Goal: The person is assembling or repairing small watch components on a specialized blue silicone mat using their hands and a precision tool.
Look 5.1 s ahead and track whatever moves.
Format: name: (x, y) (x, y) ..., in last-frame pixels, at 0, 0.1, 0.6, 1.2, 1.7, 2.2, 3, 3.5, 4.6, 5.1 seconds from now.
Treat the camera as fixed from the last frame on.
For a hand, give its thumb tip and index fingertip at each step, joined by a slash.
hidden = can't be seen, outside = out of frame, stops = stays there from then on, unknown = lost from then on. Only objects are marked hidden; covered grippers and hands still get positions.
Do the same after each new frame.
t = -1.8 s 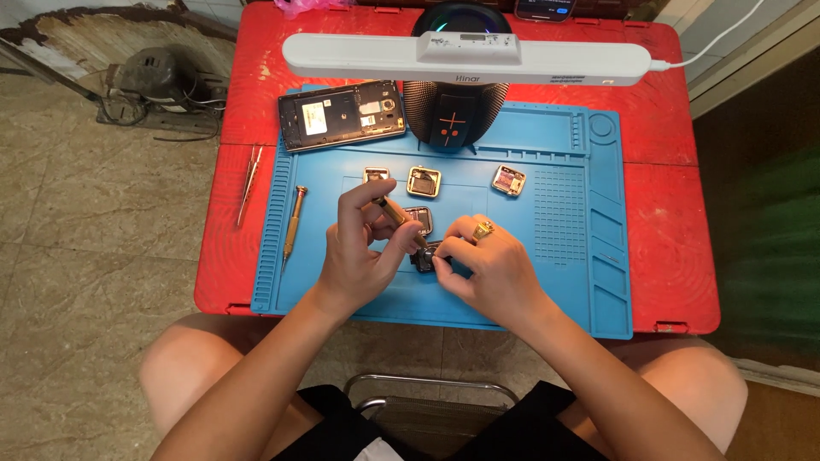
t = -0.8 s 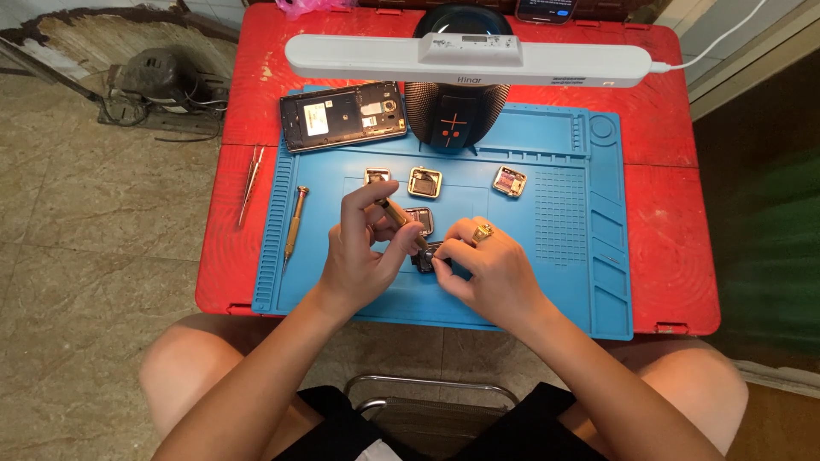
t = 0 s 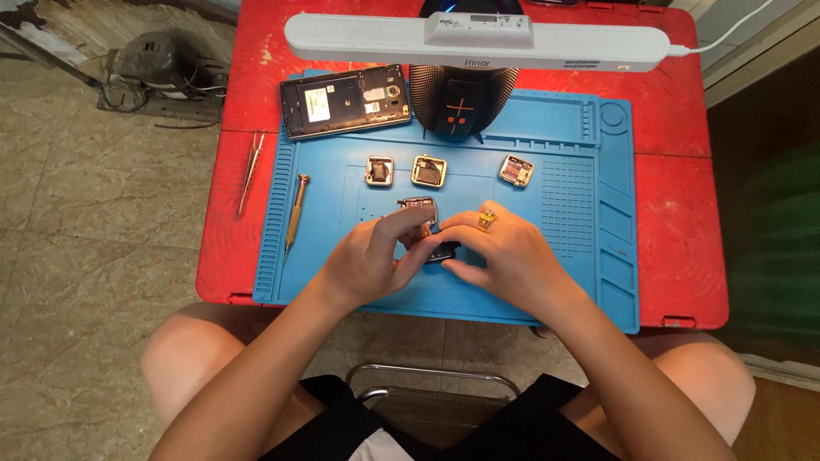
left hand: (429, 238)/(431, 210) (431, 239)/(433, 211) (436, 239)/(442, 215) (445, 248)/(468, 238) (447, 247)/(470, 241) (443, 242)/(472, 229) (442, 246)/(460, 233) (441, 242)/(458, 234) (440, 249)/(456, 235) (442, 245)/(468, 233)

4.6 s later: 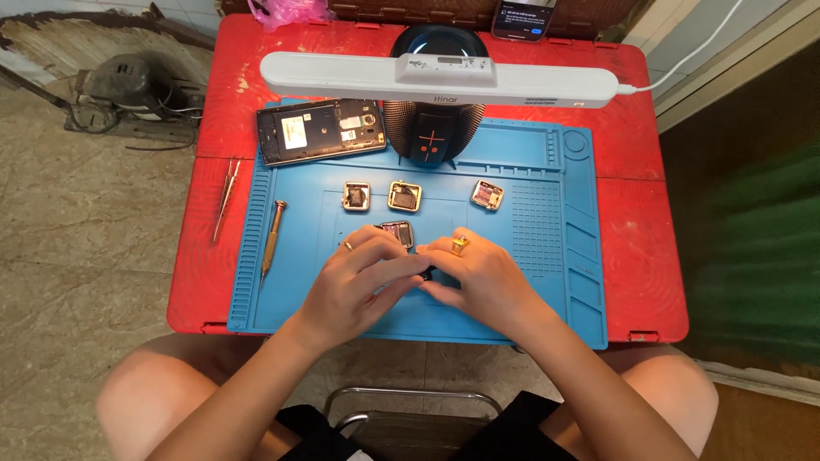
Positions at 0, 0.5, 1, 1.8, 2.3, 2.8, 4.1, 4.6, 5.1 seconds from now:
left hand: (415, 273)/(429, 261) (417, 269)/(441, 258) stops

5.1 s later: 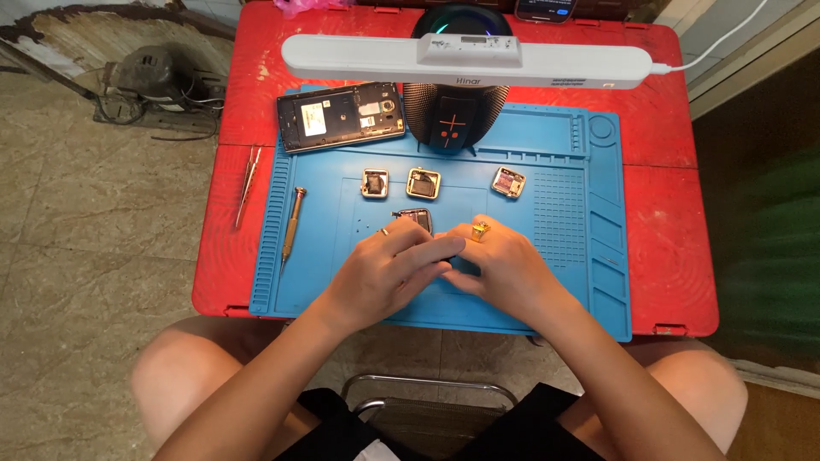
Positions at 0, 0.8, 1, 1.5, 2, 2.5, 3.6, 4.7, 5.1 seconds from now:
gold precision screwdriver: hidden hidden hidden hidden (425, 233) (345, 180) (408, 216) (411, 224) (411, 225)
left hand: (441, 260)/(460, 243) (450, 271)/(470, 246) (438, 264)/(462, 245) (436, 260)/(459, 243) (423, 247)/(434, 216) (351, 184)/(345, 139) (411, 219)/(395, 179) (414, 232)/(401, 196) (415, 232)/(400, 198)
right hand: (446, 270)/(450, 259) (442, 272)/(447, 259) (444, 268)/(448, 259) (440, 264)/(453, 260) (436, 256)/(441, 258) (434, 260)/(443, 257) (443, 249)/(441, 253) stops

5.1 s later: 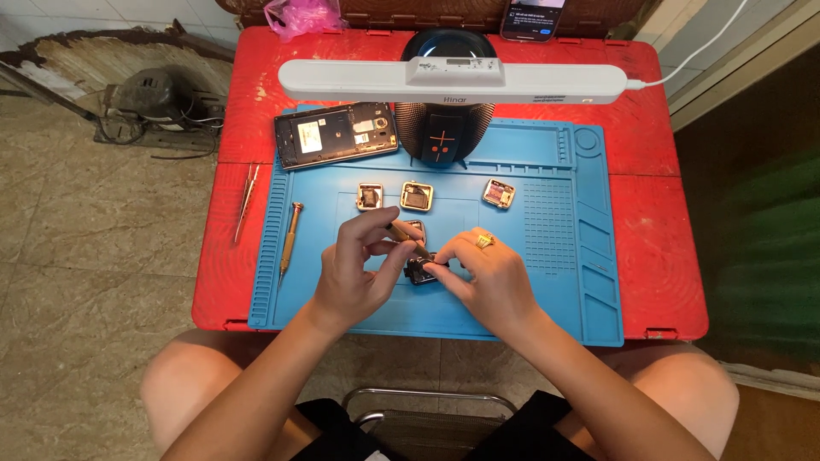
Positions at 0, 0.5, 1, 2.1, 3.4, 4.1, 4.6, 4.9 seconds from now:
gold precision screwdriver: (405, 237) (409, 241) (402, 251) (407, 259) hidden hidden hidden hidden
left hand: (408, 244)/(393, 211) (416, 248)/(408, 217) (406, 256)/(401, 233) (413, 262)/(411, 245) (422, 275)/(432, 253) (416, 269)/(418, 253) (414, 272)/(433, 258) (422, 269)/(439, 259)

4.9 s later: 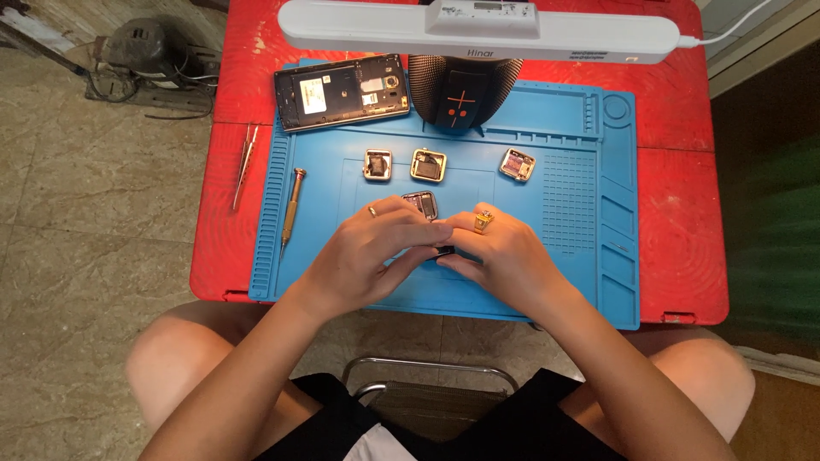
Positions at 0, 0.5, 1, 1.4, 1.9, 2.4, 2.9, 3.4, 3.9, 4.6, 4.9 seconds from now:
left hand: (434, 245)/(453, 235) (438, 247)/(442, 227) (427, 243)/(442, 235) (432, 243)/(436, 243) (433, 242)/(440, 239) (433, 244)/(444, 236) (433, 247)/(441, 240) (435, 250)/(445, 241) (439, 251)/(451, 239) (426, 249)/(442, 237) (435, 260)/(443, 239)

